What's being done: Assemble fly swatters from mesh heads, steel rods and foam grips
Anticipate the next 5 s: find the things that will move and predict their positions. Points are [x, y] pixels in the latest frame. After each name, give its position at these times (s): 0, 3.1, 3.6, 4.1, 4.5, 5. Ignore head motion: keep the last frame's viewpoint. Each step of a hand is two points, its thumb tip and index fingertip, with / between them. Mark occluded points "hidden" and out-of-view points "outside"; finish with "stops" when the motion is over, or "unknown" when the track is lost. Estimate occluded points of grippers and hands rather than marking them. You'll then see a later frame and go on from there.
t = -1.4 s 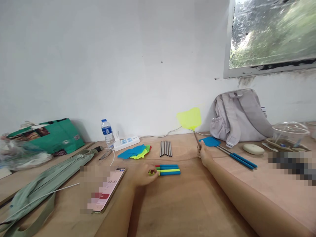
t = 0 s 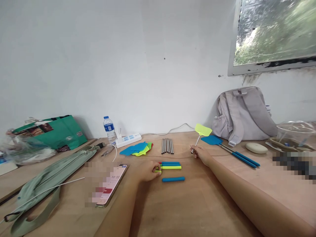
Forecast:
yellow mesh swatter head on steel rod: [202, 132] [206, 131] [206, 132] [206, 131] [207, 136] [212, 137]
yellow foam grip: [157, 172] [157, 168] [159, 169] [161, 169] [163, 169] [169, 165]
blue foam grip: [173, 179] [159, 173] hidden hidden hidden [149, 175]
left hand: [161, 172]/[159, 173] [156, 177]/[160, 173] unknown
right hand: [190, 145]/[191, 152] [187, 148]/[188, 152] [187, 148]/[188, 152] [188, 148]/[188, 152] [185, 149]/[190, 147] [191, 138]/[189, 149]

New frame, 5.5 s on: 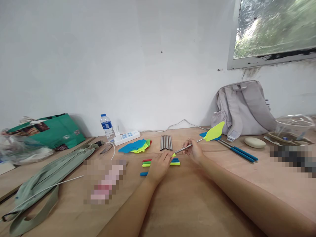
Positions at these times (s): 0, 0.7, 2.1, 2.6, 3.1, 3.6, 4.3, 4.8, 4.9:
yellow mesh swatter head on steel rod: [212, 134] [210, 134] [205, 134] [202, 142] [201, 142] [179, 123] [164, 139] [152, 148] [150, 147]
yellow foam grip: [172, 157] [171, 156] [173, 161] [178, 162] [177, 162] [169, 154] [194, 162] [190, 167] [189, 166]
left hand: [172, 159]/[174, 153] [173, 159]/[175, 154] [177, 161]/[178, 159] [179, 164]/[179, 164] [179, 164]/[179, 164] [172, 155]/[172, 151] [174, 156]/[175, 155] [167, 150]/[168, 152] [164, 149]/[164, 151]
right hand: [188, 136]/[187, 147] [183, 141]/[183, 150] [206, 133]/[198, 142] [198, 139]/[196, 150] [193, 139]/[195, 150] [168, 150]/[168, 150] [190, 163]/[186, 162] [183, 167]/[179, 170] [183, 166]/[180, 170]

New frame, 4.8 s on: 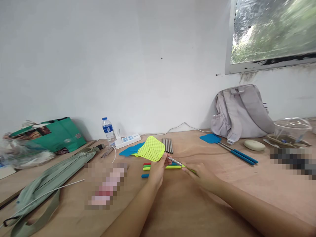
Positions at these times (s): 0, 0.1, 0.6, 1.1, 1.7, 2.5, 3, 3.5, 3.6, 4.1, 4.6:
yellow mesh swatter head on steel rod: [154, 151] [151, 151] [138, 150] [127, 156] [111, 155] [90, 155] [87, 153] [95, 158] [95, 158] [110, 149] [110, 156]
yellow foam grip: [191, 170] [190, 169] [197, 158] [192, 165] [208, 161] [230, 156] [234, 155] [239, 153] [239, 153] [254, 152] [259, 151]
left hand: [168, 154]/[169, 155] [165, 152]/[166, 154] [150, 148]/[151, 149] [165, 155]/[171, 162] [143, 151]/[147, 162] [121, 151]/[123, 160] [124, 150]/[121, 159] [128, 151]/[128, 162] [126, 151]/[129, 161] [116, 151]/[125, 147] [102, 156]/[97, 153]
right hand: [184, 170]/[180, 173] [184, 169]/[181, 174] [195, 160]/[189, 158] [189, 168]/[185, 166] [194, 165]/[191, 162] [229, 159]/[226, 156] [230, 159]/[226, 158] [229, 154]/[233, 154] [229, 152]/[235, 155] [241, 150]/[248, 154] [248, 149]/[257, 153]

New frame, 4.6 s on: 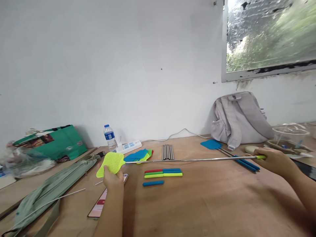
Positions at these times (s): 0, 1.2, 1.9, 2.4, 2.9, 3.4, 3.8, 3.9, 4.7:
yellow mesh swatter head on steel rod: [113, 164] [137, 162] [167, 165] [167, 156] [193, 151] [217, 146] stops
yellow foam grip: [261, 157] [225, 163] [202, 178] [205, 168] [232, 167] [255, 165] stops
blue foam grip: [154, 183] [154, 183] [154, 183] [154, 183] [154, 183] [154, 183] [154, 183] [154, 183] [163, 186]
left hand: [105, 163]/[100, 160] [131, 162]/[125, 159] [159, 166]/[158, 159] [157, 162]/[153, 152] [148, 158]/[147, 155] [146, 161]/[149, 161] [157, 171]/[158, 175] [159, 178]/[162, 180] [164, 191]/[164, 190]
right hand: [250, 156]/[260, 160] [218, 166]/[229, 169] [195, 184]/[201, 185] [204, 170]/[202, 167] unknown

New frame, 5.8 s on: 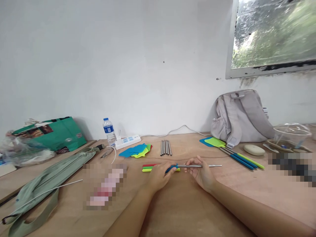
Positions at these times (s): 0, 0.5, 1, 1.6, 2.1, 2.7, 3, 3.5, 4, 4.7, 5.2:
blue foam grip: [170, 169] [183, 175] [169, 165] [186, 175] [186, 173] [183, 169] [186, 166] [203, 150] [212, 151] [225, 151] [224, 154]
telescopic steel rod: [197, 166] [202, 172] [184, 160] hidden hidden hidden hidden hidden hidden [206, 157] [199, 159]
blue mesh swatter head: [132, 151] [132, 151] [132, 151] [132, 151] [132, 151] [132, 151] [131, 151] [132, 151] [134, 151] [171, 164] [173, 169]
left hand: [176, 169]/[178, 166] [185, 178]/[186, 174] [173, 167]/[176, 164] [189, 180]/[190, 178] [188, 179]/[189, 179] [137, 155]/[139, 147] [135, 156]/[138, 146] [136, 159]/[141, 148] [139, 154]/[143, 151] [164, 155]/[162, 155] [167, 157]/[165, 158]
right hand: [196, 157]/[190, 165] [186, 167]/[183, 170] [193, 164]/[193, 155] [192, 175]/[193, 180] [189, 178]/[188, 179] [191, 172]/[194, 174] [190, 171]/[194, 174] [197, 157]/[200, 165] unknown

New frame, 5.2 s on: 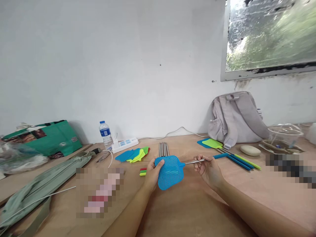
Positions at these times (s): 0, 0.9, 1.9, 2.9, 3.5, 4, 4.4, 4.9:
blue foam grip: [220, 156] [212, 160] [217, 163] [205, 172] [210, 161] [200, 176] [201, 173] [201, 158]
telescopic steel rod: [197, 161] [192, 167] [192, 162] [180, 166] [176, 158] [172, 171] [164, 167] [158, 161]
blue mesh swatter head: [170, 172] [168, 174] [162, 163] [152, 162] [133, 156] [129, 163] [113, 160] [100, 166]
left hand: [164, 160]/[162, 161] [165, 167]/[163, 165] [154, 160]/[166, 159] [171, 162]/[171, 164] [153, 154]/[153, 155] [146, 159]/[151, 168] [129, 157]/[134, 165] [117, 157]/[123, 165]
right hand: [204, 157]/[201, 160] [202, 157]/[197, 166] [199, 158]/[195, 162] [184, 168]/[190, 169] [192, 159]/[198, 162] [181, 169]/[184, 174] [182, 168]/[187, 172] [200, 155]/[201, 157]

